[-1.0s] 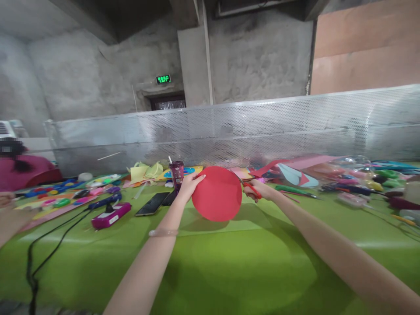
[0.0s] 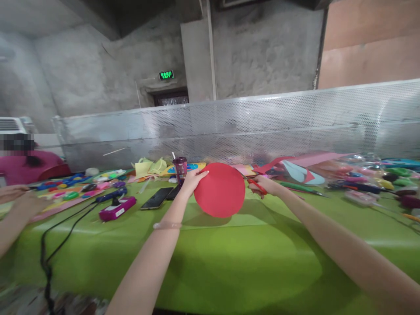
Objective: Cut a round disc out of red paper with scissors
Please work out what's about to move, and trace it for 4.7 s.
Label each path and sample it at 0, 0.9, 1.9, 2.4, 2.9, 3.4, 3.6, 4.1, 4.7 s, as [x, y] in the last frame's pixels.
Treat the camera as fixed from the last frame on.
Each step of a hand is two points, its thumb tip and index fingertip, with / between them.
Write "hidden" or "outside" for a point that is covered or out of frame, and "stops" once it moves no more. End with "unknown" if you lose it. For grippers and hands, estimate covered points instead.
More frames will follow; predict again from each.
red paper disc: [220, 190] [224, 211] [222, 182] [220, 181] [219, 181] [221, 184] stops
red-handled scissors: [255, 185] [250, 180] [254, 174] [251, 178] [250, 177] [252, 181] stops
left hand: [209, 171]/[210, 171] [222, 184]/[223, 184] [209, 171]/[209, 173] [206, 169]/[202, 176] [204, 168]/[201, 176] [208, 170]/[209, 172] stops
right hand: [248, 188]/[254, 191] [242, 181]/[248, 184] [246, 175]/[250, 176] [245, 178]/[250, 182] [249, 176]/[253, 178] [246, 180]/[252, 185] stops

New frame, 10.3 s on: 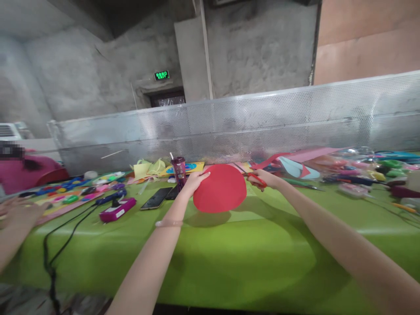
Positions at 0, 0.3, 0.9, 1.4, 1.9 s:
red paper disc: [220, 188] [221, 198] [226, 190] [227, 174] [218, 172]
red-handled scissors: [253, 178] [252, 176] [248, 173] [252, 168] [250, 171]
left hand: [211, 173]/[212, 173] [216, 178]/[217, 179] [215, 177]/[216, 176] [207, 168]/[206, 171] [196, 163]/[197, 167]
right hand: [247, 181]/[252, 183] [244, 178]/[250, 183] [240, 176]/[241, 178] [244, 170]/[245, 172] [244, 173]/[247, 176]

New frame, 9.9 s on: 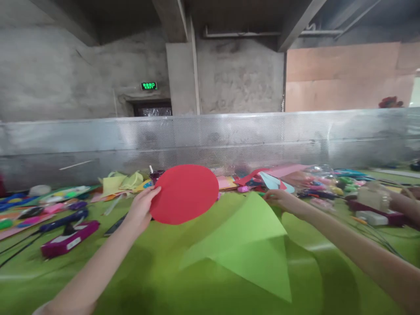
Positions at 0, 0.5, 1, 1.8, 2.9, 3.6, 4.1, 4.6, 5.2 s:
red paper disc: [184, 193] [203, 185] [211, 182] [213, 200] [206, 185] stops
red-handled scissors: [260, 197] [260, 197] [260, 197] [233, 179] [234, 184] [232, 187] stops
light green paper sheet: [244, 241] [225, 233] [214, 228] stops
left hand: [164, 187]/[162, 186] [181, 184]/[180, 183] [191, 180]/[193, 180] [198, 183]/[198, 183] [186, 180]/[186, 180] stops

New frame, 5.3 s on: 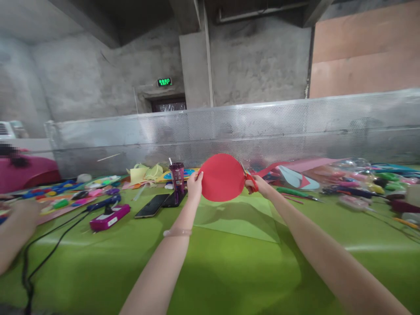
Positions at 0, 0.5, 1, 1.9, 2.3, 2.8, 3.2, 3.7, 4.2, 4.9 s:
red paper disc: [221, 178] [220, 177] [220, 176] [221, 176] [220, 176] [220, 177] [223, 185] [226, 196] [223, 181] [218, 173]
left hand: [203, 171]/[203, 173] [202, 171]/[202, 173] [201, 171]/[202, 173] [201, 172]/[202, 173] [201, 172]/[201, 172] [201, 171]/[201, 171] [207, 173]/[208, 174] [214, 177]/[214, 177] [208, 174]/[208, 175] [201, 171]/[201, 173]
right hand: [245, 184]/[249, 187] [245, 185]/[250, 188] [245, 184]/[249, 187] [244, 183]/[247, 185] [242, 182]/[246, 186] [242, 183]/[249, 186] [246, 180]/[251, 183] [242, 180]/[244, 181] [243, 175]/[246, 177] [245, 184]/[247, 185]

